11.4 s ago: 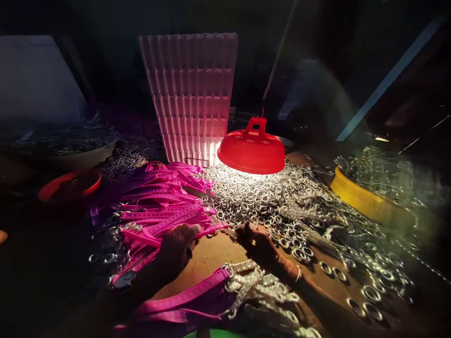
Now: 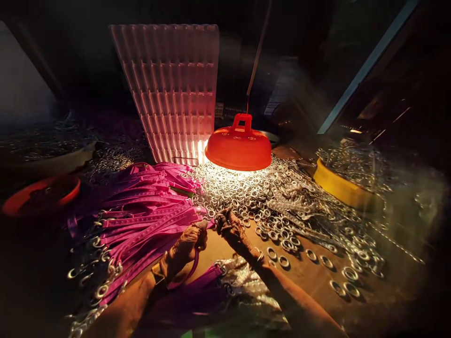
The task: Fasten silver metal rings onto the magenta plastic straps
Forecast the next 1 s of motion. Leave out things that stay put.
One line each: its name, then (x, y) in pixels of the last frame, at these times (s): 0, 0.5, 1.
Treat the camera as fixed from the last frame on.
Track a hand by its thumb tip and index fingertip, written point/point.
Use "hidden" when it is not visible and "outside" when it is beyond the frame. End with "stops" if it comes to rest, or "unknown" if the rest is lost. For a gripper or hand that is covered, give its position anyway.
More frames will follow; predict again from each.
magenta plastic strap: (197, 255) (199, 267) (195, 268)
small dark metal pliers: (221, 223) (220, 234) (215, 231)
left hand: (206, 226)/(203, 233) (205, 237)/(200, 245) (212, 235)/(211, 240)
right hand: (220, 214)/(213, 216) (215, 233)/(209, 223) (212, 228)/(215, 230)

